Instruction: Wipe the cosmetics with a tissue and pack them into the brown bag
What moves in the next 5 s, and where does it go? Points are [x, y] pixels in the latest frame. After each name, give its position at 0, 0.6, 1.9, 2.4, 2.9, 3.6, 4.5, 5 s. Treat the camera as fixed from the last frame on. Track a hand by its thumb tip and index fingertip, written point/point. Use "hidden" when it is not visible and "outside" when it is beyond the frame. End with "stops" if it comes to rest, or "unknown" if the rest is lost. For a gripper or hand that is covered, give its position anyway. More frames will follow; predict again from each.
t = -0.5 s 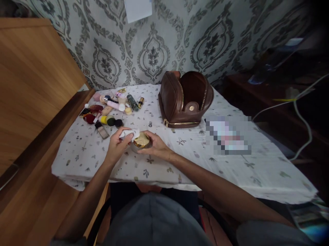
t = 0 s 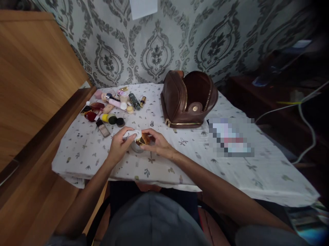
white tissue: [131, 135] [129, 140] [130, 138] [136, 141] [138, 142] [129, 136] [135, 141] [129, 139]
left hand: [135, 134]/[135, 133] [130, 141]/[131, 139] [134, 137]/[136, 136] [136, 138]/[138, 135] [137, 139]/[139, 135] [130, 136]/[131, 133] [136, 139]/[138, 136] [130, 137]/[132, 135]
right hand: [140, 148]/[140, 134] [143, 144]/[141, 131] [143, 143]/[145, 134] [142, 143]/[145, 134] [144, 146]/[146, 135] [142, 144]/[147, 135] [142, 148]/[141, 133] [140, 147]/[141, 134]

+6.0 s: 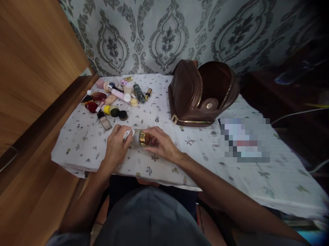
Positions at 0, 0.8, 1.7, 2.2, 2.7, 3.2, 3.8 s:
white tissue: [128, 134] [136, 137] [124, 137] [136, 143] [129, 141] [123, 137] [135, 143]
frosted jar with gold lid: [139, 138] [142, 140] [137, 142] [141, 142] [139, 143] [134, 150] [146, 132]
left hand: [131, 132]/[133, 131] [136, 135]/[139, 133] [129, 134]/[131, 134] [137, 139]/[139, 136] [131, 139]/[134, 138] [132, 136]/[133, 138] [138, 132]/[136, 136]
right hand: [143, 147]/[141, 132] [144, 147]/[141, 132] [145, 148]/[139, 137] [142, 150]/[141, 135] [141, 153]/[141, 134] [141, 158]/[135, 144] [147, 142]/[151, 125]

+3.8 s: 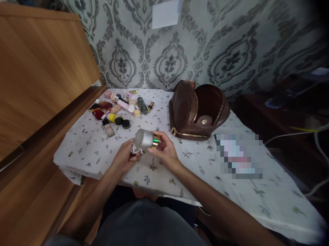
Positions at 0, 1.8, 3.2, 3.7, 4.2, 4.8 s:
white tissue: [136, 150] hidden [136, 142] [135, 140] [132, 139] [108, 110]
right hand: [147, 149]/[151, 134] [157, 154]/[156, 133] [189, 98]/[192, 95] [199, 113]/[200, 117] [166, 126]/[169, 130] [132, 131]/[133, 133]

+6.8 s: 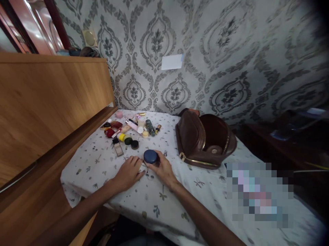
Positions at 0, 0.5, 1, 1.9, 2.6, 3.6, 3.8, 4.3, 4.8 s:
white tissue: [138, 155] [136, 157] [125, 143] [150, 150] [144, 155] [153, 158] [146, 153] [151, 152] [151, 150]
beige jar with blue lid: [151, 158] [151, 158] [150, 158] [149, 158] [150, 157] [152, 163] [149, 162] [157, 156] [158, 155]
left hand: [144, 171]/[144, 165] [136, 159]/[141, 154] [127, 142]/[129, 141] [155, 148]/[150, 153] [148, 156]/[146, 152] [158, 158]/[155, 157] [154, 151]/[148, 154] [156, 153]/[154, 149] [155, 151]/[154, 151]

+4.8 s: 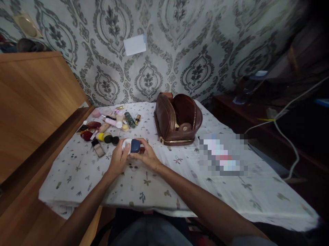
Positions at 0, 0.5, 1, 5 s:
white tissue: [126, 143] [126, 144] [133, 138] hidden
left hand: [129, 144]/[131, 143] [129, 143]/[131, 145] [135, 138]/[136, 142] unknown

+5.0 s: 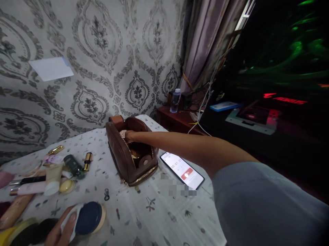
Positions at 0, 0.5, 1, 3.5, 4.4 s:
white tissue: hidden [71, 219] [74, 217] [64, 219] [48, 234]
pink bottle with metallic cap: hidden hidden hidden [3, 166] [88, 225]

